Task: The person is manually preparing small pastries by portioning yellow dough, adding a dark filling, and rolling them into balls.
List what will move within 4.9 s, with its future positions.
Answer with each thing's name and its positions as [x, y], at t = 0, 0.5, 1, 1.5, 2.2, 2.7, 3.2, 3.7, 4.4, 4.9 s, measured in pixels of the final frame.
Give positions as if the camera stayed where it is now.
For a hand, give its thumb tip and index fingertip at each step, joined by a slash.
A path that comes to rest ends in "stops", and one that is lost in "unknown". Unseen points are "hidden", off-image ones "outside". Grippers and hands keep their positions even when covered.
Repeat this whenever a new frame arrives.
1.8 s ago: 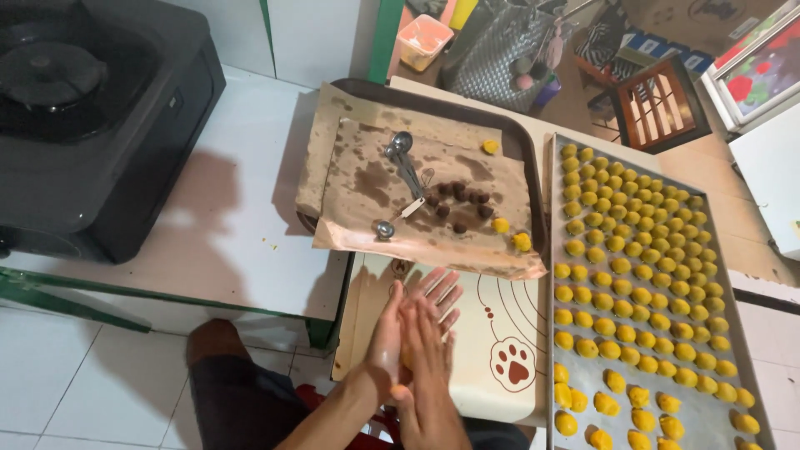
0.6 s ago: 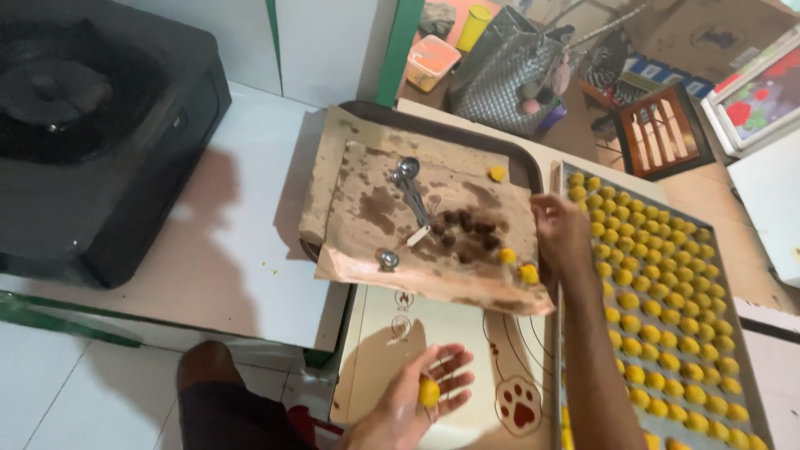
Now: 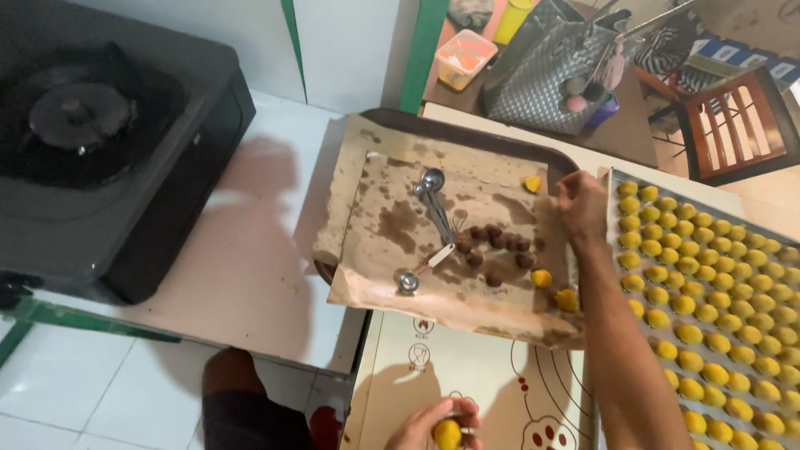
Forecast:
yellow dough ball: [448, 434] [435, 413] [432, 439] outside [435, 442] [438, 443] outside outside outside outside
left hand: [447, 404]/[473, 410] [428, 379]/[465, 375] [435, 409]/[469, 393] [434, 416]/[475, 404] [427, 416]/[470, 404] [429, 415]/[466, 404] [420, 409]/[470, 412] outside outside outside
right hand: [562, 188]/[563, 187] [499, 419]/[496, 402] outside outside outside outside outside/[439, 435] outside/[469, 428] outside outside

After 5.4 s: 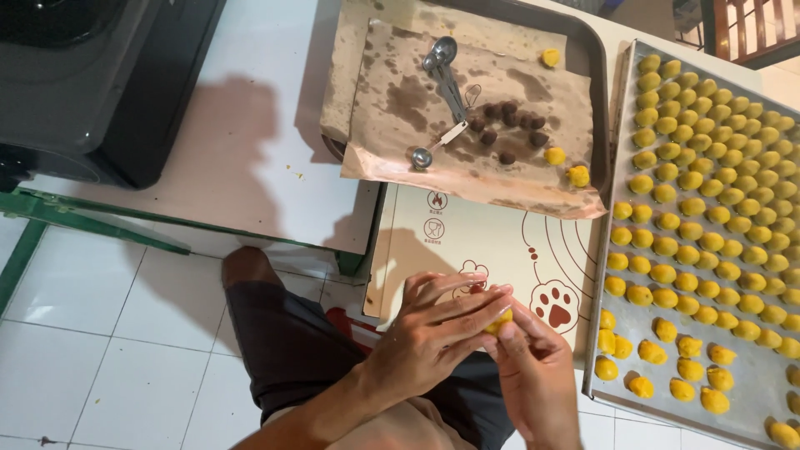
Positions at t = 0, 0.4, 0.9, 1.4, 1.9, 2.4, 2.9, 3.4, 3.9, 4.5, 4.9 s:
yellow dough ball: [499, 321] [492, 330] [487, 339] [485, 332] [498, 313] [500, 315] [503, 327] [494, 331] [491, 331] [504, 341] [499, 326]
left hand: [495, 340]/[509, 308] [487, 350]/[508, 316] [485, 363]/[501, 332] [471, 351]/[491, 336] [488, 335]/[487, 311] [499, 336]/[498, 318] [499, 339]/[506, 324] [490, 358]/[509, 307] [483, 343]/[502, 311] [494, 352]/[518, 332] [497, 347]/[509, 303]
right hand: [504, 330]/[496, 296] [504, 340]/[482, 309] [500, 353]/[484, 335] [509, 329]/[478, 327] [521, 324]/[497, 293] [529, 323]/[498, 288] [522, 324]/[487, 300] [512, 328]/[474, 302] [511, 327]/[471, 312] [518, 334]/[484, 312] [521, 324]/[488, 314]

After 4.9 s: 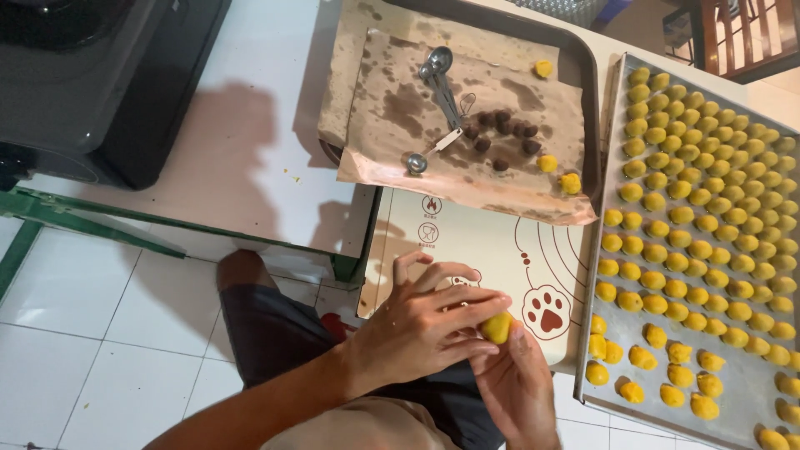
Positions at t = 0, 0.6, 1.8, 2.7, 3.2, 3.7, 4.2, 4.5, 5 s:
yellow dough ball: [498, 329] [497, 327] hidden [493, 309] [480, 316] [467, 323] [481, 320] [458, 331] [470, 326]
left hand: [495, 349]/[507, 305] [492, 340]/[507, 325] [497, 288]/[533, 283] [504, 289]/[530, 267] [475, 247]/[531, 241] [458, 235]/[522, 233] [464, 241]/[530, 240] [455, 236]/[522, 230] [456, 240]/[519, 227]
right hand: [519, 329]/[487, 318] [529, 312]/[480, 308] [510, 292]/[532, 242] [511, 322]/[503, 237] [492, 360]/[484, 261] [469, 363]/[476, 279] [478, 356]/[509, 272] [470, 393]/[462, 288] [481, 386]/[491, 293]

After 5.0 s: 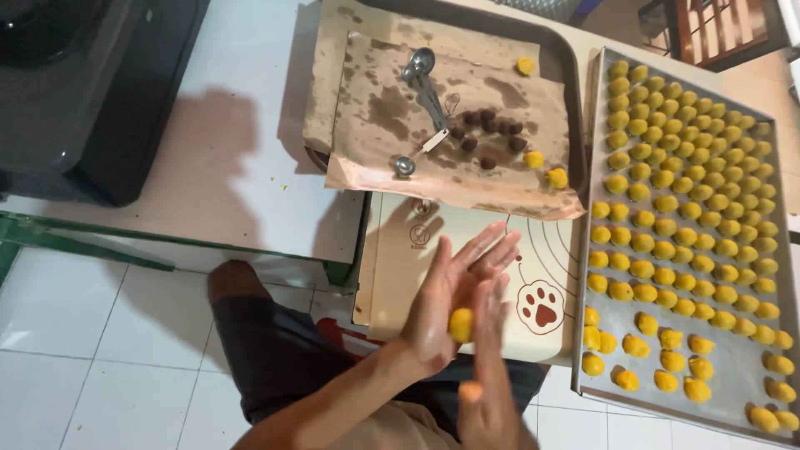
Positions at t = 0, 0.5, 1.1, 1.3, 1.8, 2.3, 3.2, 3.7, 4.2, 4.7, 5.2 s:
yellow dough ball: [461, 325] [478, 325] [478, 320] [463, 331] [469, 304] [524, 312] [517, 322] [519, 331] [522, 334] [521, 325] [523, 324]
left hand: [441, 241]/[502, 222] [461, 257]/[518, 246] [488, 275]/[501, 249] [440, 248]/[503, 244] [461, 246]/[507, 246] [518, 335]/[535, 287] [513, 346]/[526, 333] [520, 341]/[527, 322] [519, 354]/[539, 329] [521, 343]/[521, 326] [517, 330]/[518, 323]
right hand: [477, 384]/[479, 290] [491, 356]/[497, 272] [488, 331]/[476, 256] [470, 362]/[478, 285] [470, 341]/[473, 295] [530, 324]/[509, 305] [527, 336]/[503, 316] [536, 340]/[508, 323] [534, 338]/[496, 312] [534, 333]/[511, 311] [540, 339]/[514, 320]

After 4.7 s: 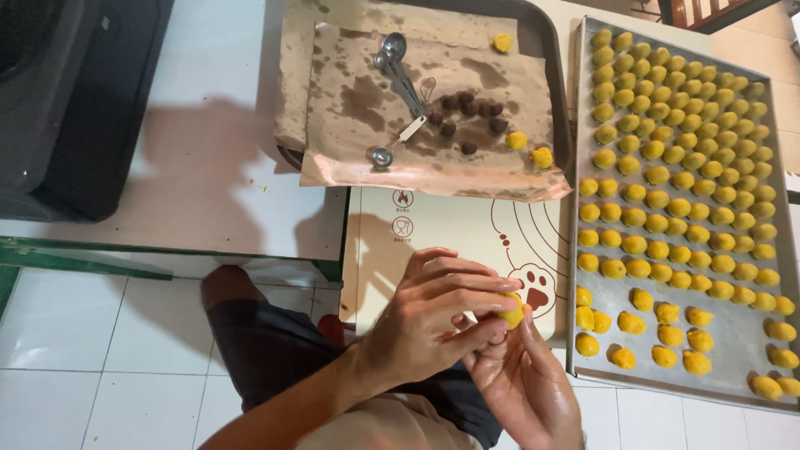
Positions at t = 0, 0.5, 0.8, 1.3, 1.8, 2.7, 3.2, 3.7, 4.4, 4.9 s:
yellow dough ball: [510, 310] [513, 308] [524, 308] [520, 318] [521, 328] [508, 333] [511, 339] [503, 341] [482, 337] [482, 341]
left hand: [508, 329]/[506, 312] [503, 316]/[503, 309] [515, 330]/[517, 318] [516, 340]/[518, 320] [521, 349]/[534, 312] [499, 343]/[516, 322] [503, 360]/[515, 333] [506, 362]/[519, 310] [472, 348]/[495, 320] [479, 351]/[496, 326]
right hand: [526, 317]/[502, 296] [534, 322]/[507, 304] [537, 323]/[500, 296] [536, 331]/[493, 302] [539, 336]/[499, 315] [526, 335]/[476, 312] [524, 352]/[490, 320] [539, 320]/[492, 313] [517, 330]/[459, 311] [536, 328]/[455, 317]

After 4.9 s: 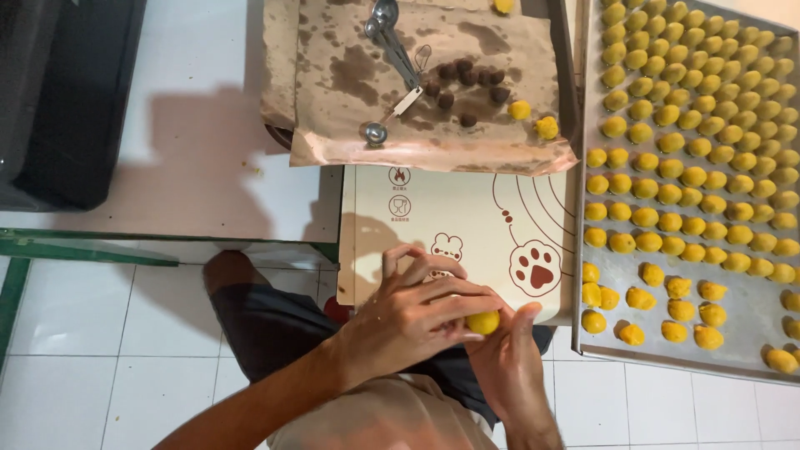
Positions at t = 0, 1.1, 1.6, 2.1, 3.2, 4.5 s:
yellow dough ball: [482, 320] [505, 319] [507, 322] [514, 320] [500, 356] [474, 338]
left hand: [479, 330]/[497, 305] [507, 337]/[500, 337] [509, 334]/[520, 313] [498, 331]/[512, 304] [483, 331]/[520, 335] [479, 350]/[488, 324]
right hand: [540, 306]/[455, 295] [541, 307]/[483, 311] [544, 315]/[493, 296] [521, 328]/[491, 281] [467, 363]/[464, 325] [481, 361]/[468, 312]

